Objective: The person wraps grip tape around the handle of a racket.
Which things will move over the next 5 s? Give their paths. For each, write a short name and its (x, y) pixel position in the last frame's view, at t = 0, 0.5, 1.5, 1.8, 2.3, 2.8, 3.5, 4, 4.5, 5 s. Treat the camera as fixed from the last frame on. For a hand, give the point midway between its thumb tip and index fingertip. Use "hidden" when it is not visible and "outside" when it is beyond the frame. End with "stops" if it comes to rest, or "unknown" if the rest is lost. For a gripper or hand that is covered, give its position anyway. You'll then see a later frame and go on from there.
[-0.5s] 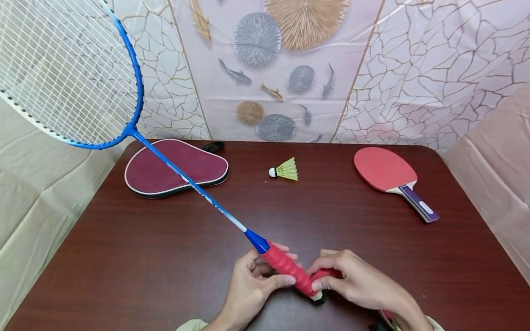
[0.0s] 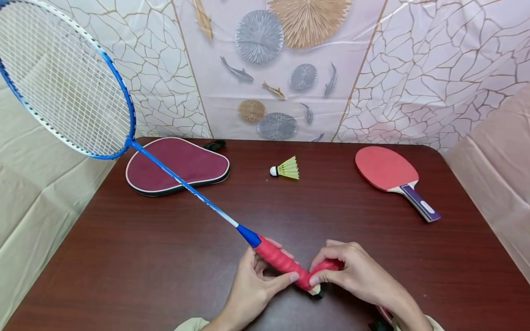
blue and white badminton racket: (163, 167) (159, 168) (153, 178) (170, 172) (167, 170) (164, 162) (153, 162) (160, 161) (158, 163) (143, 167)

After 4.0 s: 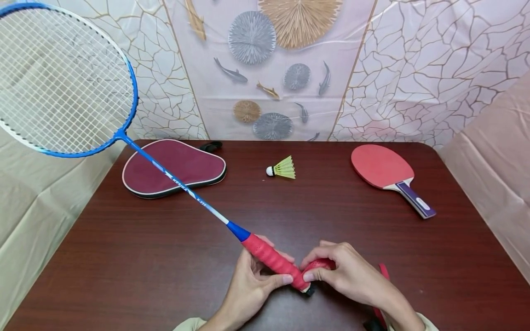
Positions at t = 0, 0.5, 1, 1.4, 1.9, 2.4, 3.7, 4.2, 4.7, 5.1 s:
blue and white badminton racket: (154, 163) (152, 165) (137, 169) (134, 170) (149, 162) (146, 164) (146, 161) (141, 168) (132, 175) (114, 187)

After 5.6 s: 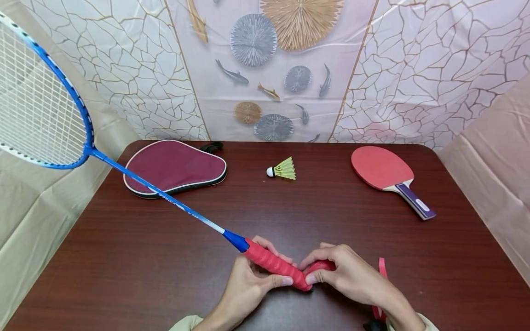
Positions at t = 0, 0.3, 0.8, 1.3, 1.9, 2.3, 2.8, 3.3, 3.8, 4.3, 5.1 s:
blue and white badminton racket: (131, 175) (143, 160) (138, 171) (136, 172) (152, 168) (161, 158) (146, 163) (137, 164) (138, 161) (142, 161) (119, 178)

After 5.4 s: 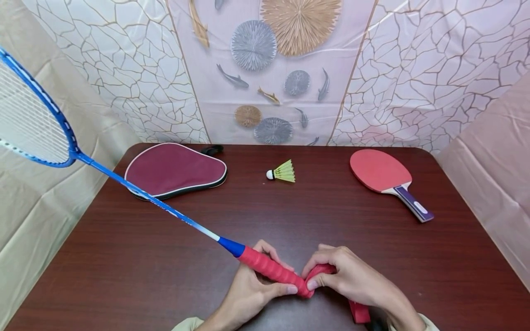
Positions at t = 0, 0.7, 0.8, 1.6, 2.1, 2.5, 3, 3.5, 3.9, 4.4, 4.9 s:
blue and white badminton racket: (120, 180) (120, 168) (123, 165) (143, 162) (132, 165) (137, 165) (136, 165) (125, 164) (122, 166) (122, 175) (139, 164)

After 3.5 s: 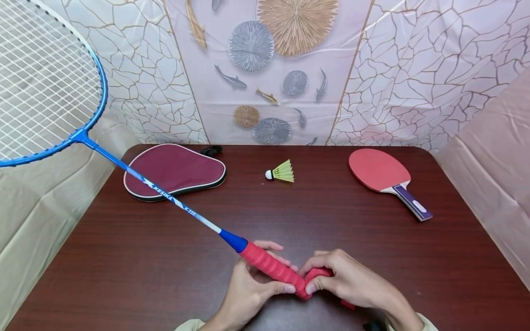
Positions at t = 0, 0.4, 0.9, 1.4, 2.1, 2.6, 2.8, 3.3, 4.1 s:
blue and white badminton racket: (123, 165) (121, 168) (121, 176) (137, 165) (141, 162) (155, 168) (150, 168) (146, 169) (141, 172)

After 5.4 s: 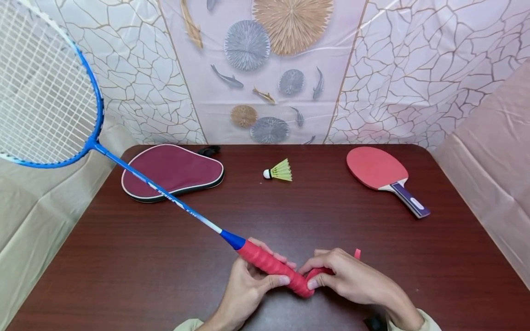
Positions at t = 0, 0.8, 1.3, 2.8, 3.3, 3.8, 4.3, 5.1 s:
blue and white badminton racket: (132, 170) (158, 163) (150, 170) (160, 164) (144, 174) (151, 172) (166, 167) (153, 171)
red grip tape: (317, 272) (320, 276) (323, 271) (322, 274) (322, 265) (324, 278) (323, 286) (325, 281)
left hand: (286, 263) (289, 263) (287, 262) (290, 267) (287, 262) (294, 269) (297, 278) (295, 274)
right hand: (306, 281) (309, 288) (312, 280) (312, 285) (313, 273) (316, 287) (315, 299) (314, 291)

